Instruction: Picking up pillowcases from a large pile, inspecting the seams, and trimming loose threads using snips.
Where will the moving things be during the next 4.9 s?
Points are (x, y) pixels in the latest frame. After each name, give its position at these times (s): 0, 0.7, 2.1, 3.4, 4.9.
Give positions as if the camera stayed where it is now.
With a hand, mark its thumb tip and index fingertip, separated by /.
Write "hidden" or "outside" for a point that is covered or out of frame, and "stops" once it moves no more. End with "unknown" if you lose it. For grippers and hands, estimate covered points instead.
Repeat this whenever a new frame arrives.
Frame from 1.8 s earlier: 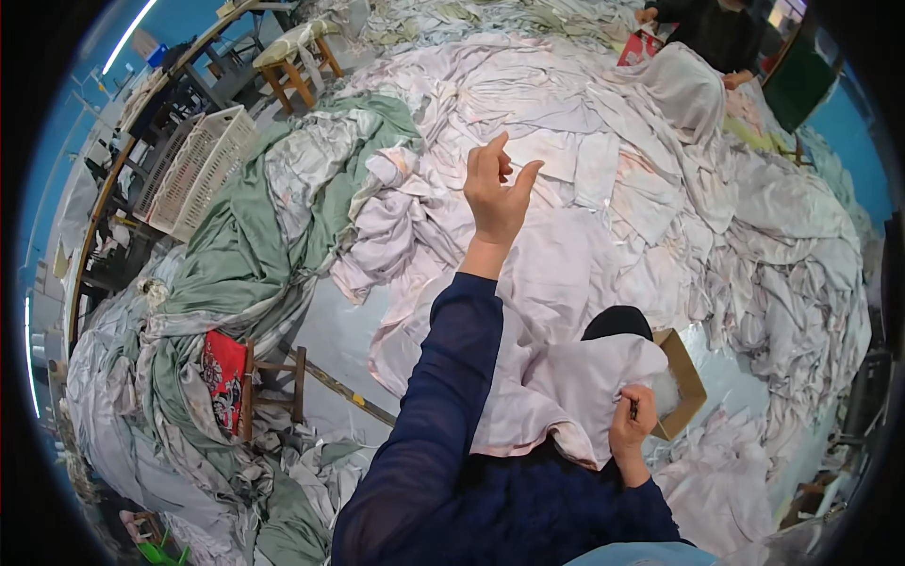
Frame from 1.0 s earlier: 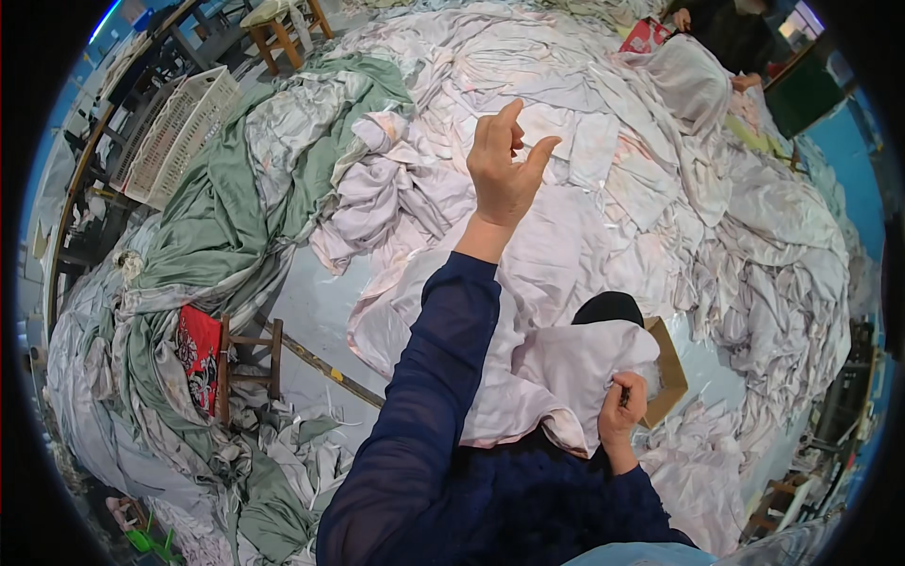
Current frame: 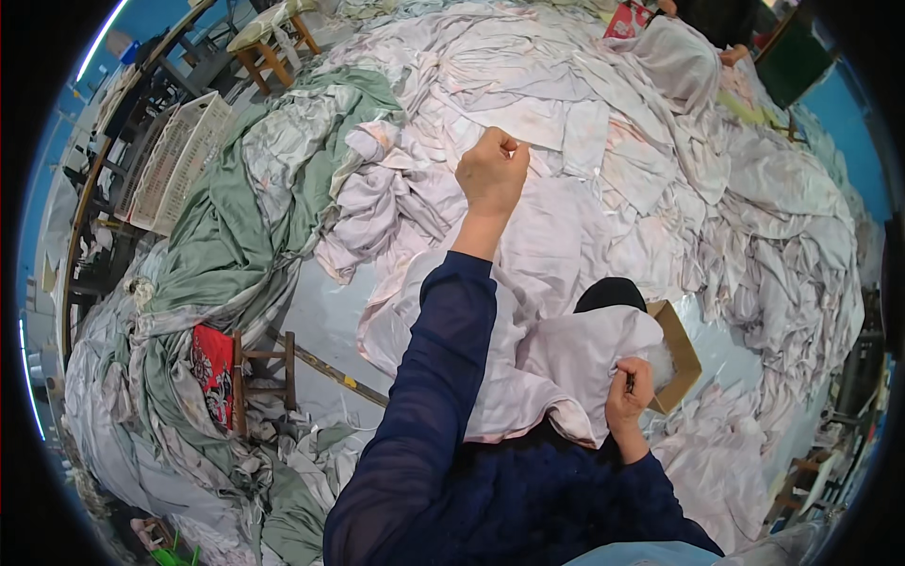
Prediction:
pale pink pillowcase: (526, 347) (526, 344) (533, 345) (466, 310) (513, 337)
left hand: (524, 145)/(509, 148) (538, 152)/(510, 123) (546, 179)/(538, 172) (633, 548)/(672, 529) outside

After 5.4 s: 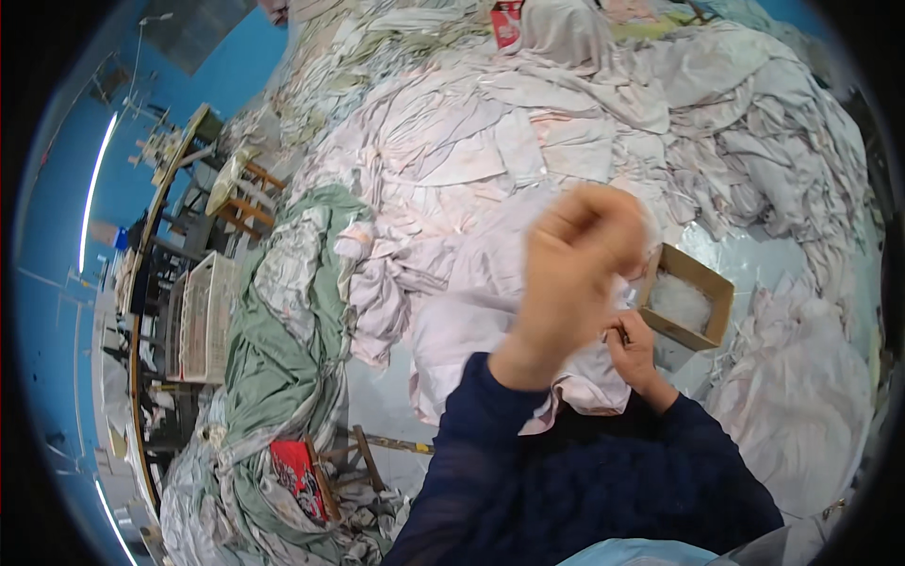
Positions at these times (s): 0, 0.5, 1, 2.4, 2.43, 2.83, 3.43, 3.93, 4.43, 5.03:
pale pink pillowcase: (498, 328) (541, 336) stops
black thread snips: (622, 334) (622, 332) (621, 332) (623, 209) (624, 212) (585, 245) (671, 154) (578, 188) (671, 110) (660, 132)
left hand: (629, 227)/(628, 237) (509, 123)/(518, 108) (542, 115)/(554, 100) (511, 188)/(561, 171) (508, 189)/(558, 171) (506, 197)/(554, 174) (544, 214)/(548, 193) (553, 186)/(558, 179) (554, 213)/(558, 207) (522, 279)/(524, 283)
right hand: (614, 329)/(609, 324) (615, 327)/(611, 323) (613, 328)/(609, 321) (604, 213)/(600, 171) (604, 213)/(600, 172) (575, 243)/(564, 195) (638, 150)/(637, 129) (552, 180)/(533, 172) (632, 98)/(642, 88) (640, 133)/(637, 121)

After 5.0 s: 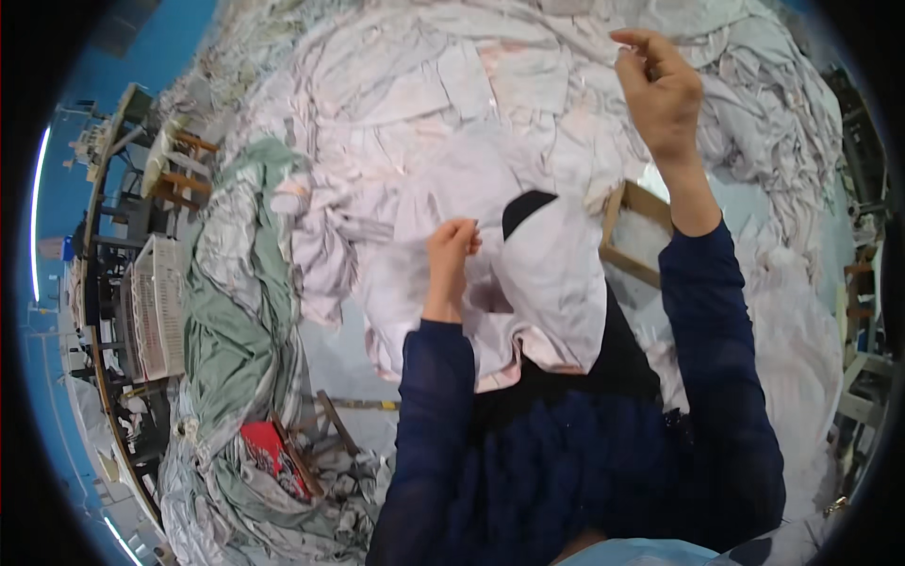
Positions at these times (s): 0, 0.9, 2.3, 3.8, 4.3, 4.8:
pale pink pillowcase: (492, 283) (496, 290) (482, 281) (549, 158) (544, 175) (484, 256)
black thread snips: (648, 62) (604, 214) (586, 283) hidden hidden hidden
left hand: (475, 222)/(478, 227) (600, 339)/(596, 300) (544, 329)/(545, 319) (411, 298)/(399, 288) (451, 295)/(420, 270) (262, 466)/(251, 430)
right hand: (623, 61)/(620, 47) (586, 216)/(590, 227) (576, 291)/(563, 274) unknown

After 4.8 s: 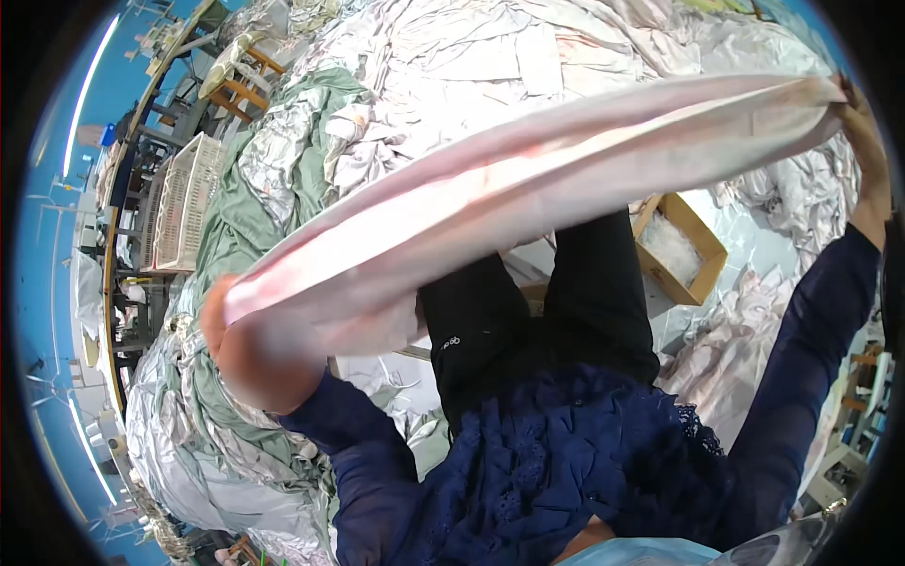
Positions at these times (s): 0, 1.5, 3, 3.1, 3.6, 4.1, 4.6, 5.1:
pale pink pillowcase: (523, 191) (499, 241) (532, 226) (534, 226) (534, 212) (510, 215) (501, 224) (513, 235)
black thread snips: hidden (590, 180) (677, 196) (676, 199) (719, 111) (568, 255) (556, 256) (712, 249)
left hand: (251, 306)/(256, 269) (375, 277)/(380, 276) (436, 307)/(437, 306) (425, 308)/(426, 307) (414, 293)/(410, 293) (463, 284)/(466, 272) (440, 288)/(443, 276) (430, 270)/(432, 258)

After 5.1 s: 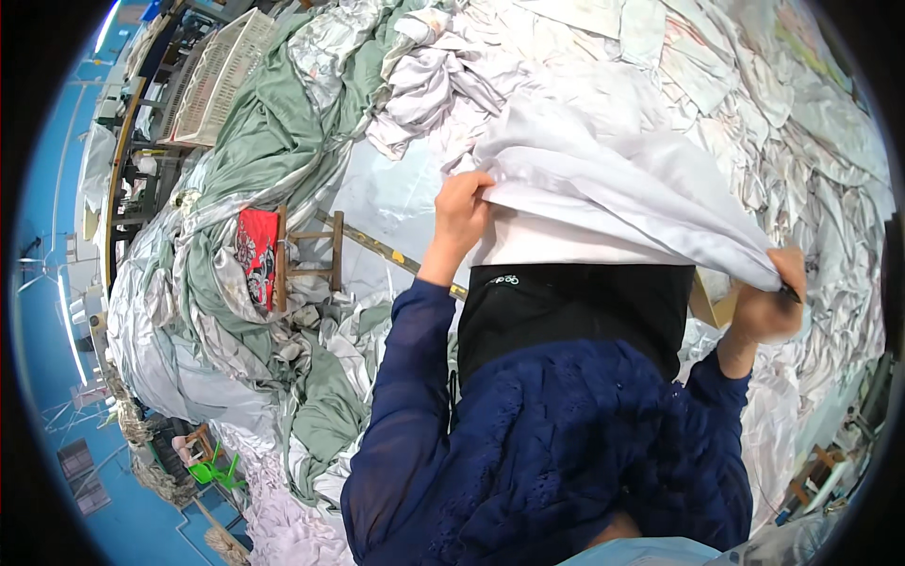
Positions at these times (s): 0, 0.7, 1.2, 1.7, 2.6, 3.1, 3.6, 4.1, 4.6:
pale pink pillowcase: (601, 191) (596, 203) (583, 177) (578, 183) (582, 187) (536, 192) (519, 195) (565, 178) (591, 185)
black thread snips: (788, 294) (802, 312) (837, 298) (806, 249) (747, 184) (696, 177) (691, 172) (696, 175) (715, 203)
left hand: (485, 196)/(493, 184) (477, 182)/(468, 161) (356, 117)/(356, 117) (269, 177)/(277, 184) (350, 177)/(354, 181) (358, 195)/(360, 183) (358, 181)/(360, 180) (337, 212)/(334, 212) (358, 255)/(350, 256)
right hand: (757, 264)/(767, 250) (790, 293)/(794, 276) (825, 273)/(829, 256) (807, 214)/(804, 201) (722, 177)/(725, 165) (684, 181)/(690, 177) (682, 177)/(682, 163) (687, 182)/(695, 172) (711, 202)/(711, 186)

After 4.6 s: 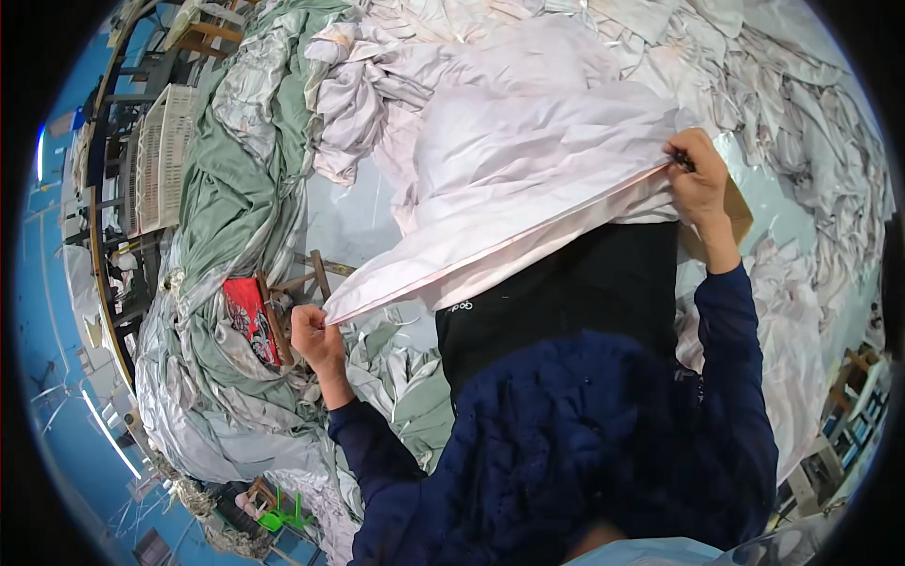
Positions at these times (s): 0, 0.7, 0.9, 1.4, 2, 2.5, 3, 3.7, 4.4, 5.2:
pale pink pillowcase: (530, 184) (521, 191) (533, 182) (544, 165) (535, 162) (544, 164) (541, 156) (534, 163) (581, 142) (531, 160)
black thread snips: (682, 160) (729, 113) (728, 103) (545, 226) (559, 189) (584, 200) (567, 236) (713, 205) (765, 195) (530, 204)
left hand: (330, 314)/(322, 319) (399, 318)/(400, 320) (433, 309)/(435, 311) (503, 253)/(474, 211) (511, 248)/(470, 194) unknown
right hand: (677, 158)/(672, 142) (711, 116)/(710, 110) (718, 110)/(716, 98) (534, 235)/(537, 206) (538, 210)/(545, 214) (593, 206)/(590, 197) (545, 242)/(545, 241) (616, 147)/(615, 153) (758, 197)/(753, 190) (519, 207)/(509, 194)

